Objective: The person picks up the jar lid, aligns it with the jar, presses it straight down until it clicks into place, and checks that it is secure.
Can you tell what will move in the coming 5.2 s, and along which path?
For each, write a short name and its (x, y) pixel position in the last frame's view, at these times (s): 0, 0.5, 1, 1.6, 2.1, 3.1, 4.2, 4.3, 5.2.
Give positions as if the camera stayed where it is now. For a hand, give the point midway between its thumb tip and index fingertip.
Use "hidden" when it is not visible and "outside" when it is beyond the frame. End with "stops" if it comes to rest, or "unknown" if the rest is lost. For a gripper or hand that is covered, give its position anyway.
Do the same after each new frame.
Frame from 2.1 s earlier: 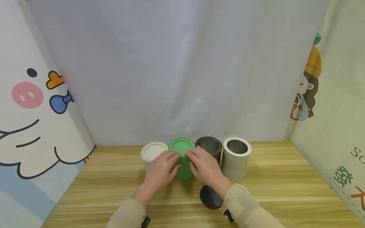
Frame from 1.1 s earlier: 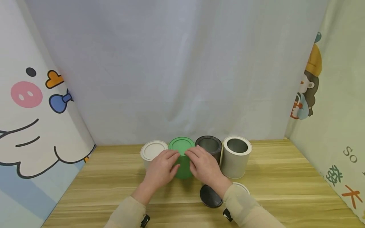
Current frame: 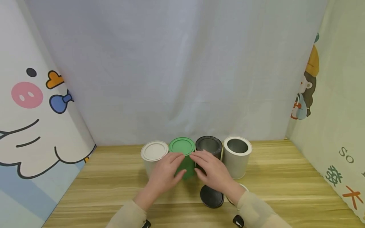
black jar lid: (212, 196) (212, 196) (212, 196) (212, 196) (212, 196) (212, 196) (212, 193) (212, 192) (213, 177)
left hand: (183, 160) (192, 171) (196, 180) (200, 187) (204, 190) (204, 191) (204, 187) (204, 187) (204, 172)
right hand: (190, 160) (200, 166) (208, 175) (212, 185) (212, 188) (210, 191) (211, 187) (211, 187) (213, 172)

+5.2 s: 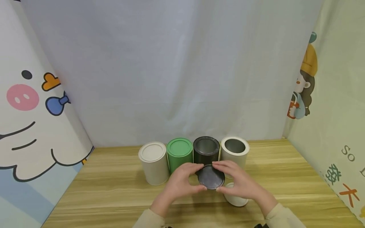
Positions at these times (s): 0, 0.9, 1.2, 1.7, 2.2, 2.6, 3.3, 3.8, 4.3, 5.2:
black jar lid: (210, 177) (210, 151) (209, 146) stops
left hand: (201, 173) (201, 150) (200, 146) stops
right hand: (210, 173) (214, 150) (213, 146) (212, 143) (211, 143) (211, 143) (211, 144) stops

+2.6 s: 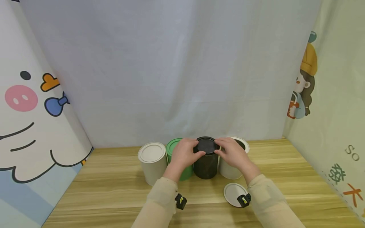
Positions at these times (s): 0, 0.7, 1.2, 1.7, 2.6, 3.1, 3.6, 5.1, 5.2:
left hand: (199, 146) (198, 145) (199, 145) (199, 145) (199, 146) (199, 145) (198, 145) (200, 156) (200, 156)
right hand: (211, 144) (210, 144) (208, 144) (208, 145) (208, 146) (208, 145) (208, 145) (209, 152) (209, 152)

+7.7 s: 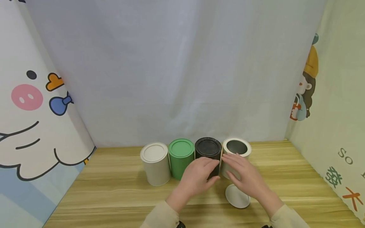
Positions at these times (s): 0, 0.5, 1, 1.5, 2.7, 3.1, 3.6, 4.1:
left hand: (215, 166) (220, 179) (223, 184) (228, 186) (227, 191) (225, 194) (226, 193) (227, 184)
right hand: (219, 161) (225, 174) (231, 184) (234, 188) (234, 191) (234, 192) (235, 192) (236, 186)

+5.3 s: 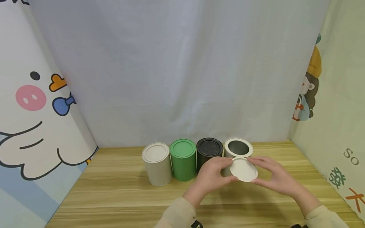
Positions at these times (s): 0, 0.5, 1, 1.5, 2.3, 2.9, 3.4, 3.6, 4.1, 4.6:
white jar lid: (244, 170) (243, 159) (242, 149) (240, 147) stops
left hand: (231, 168) (231, 158) (230, 150) (229, 149) (228, 151) (230, 150) (235, 157) stops
right hand: (243, 168) (244, 158) (245, 148) (243, 146) (243, 145) (242, 144) (237, 144) stops

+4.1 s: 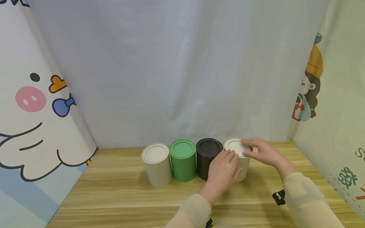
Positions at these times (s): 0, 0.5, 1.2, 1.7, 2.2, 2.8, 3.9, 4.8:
right hand: (236, 145) (235, 146) (229, 145) (228, 146) (229, 146) (229, 145) (240, 154) (239, 154)

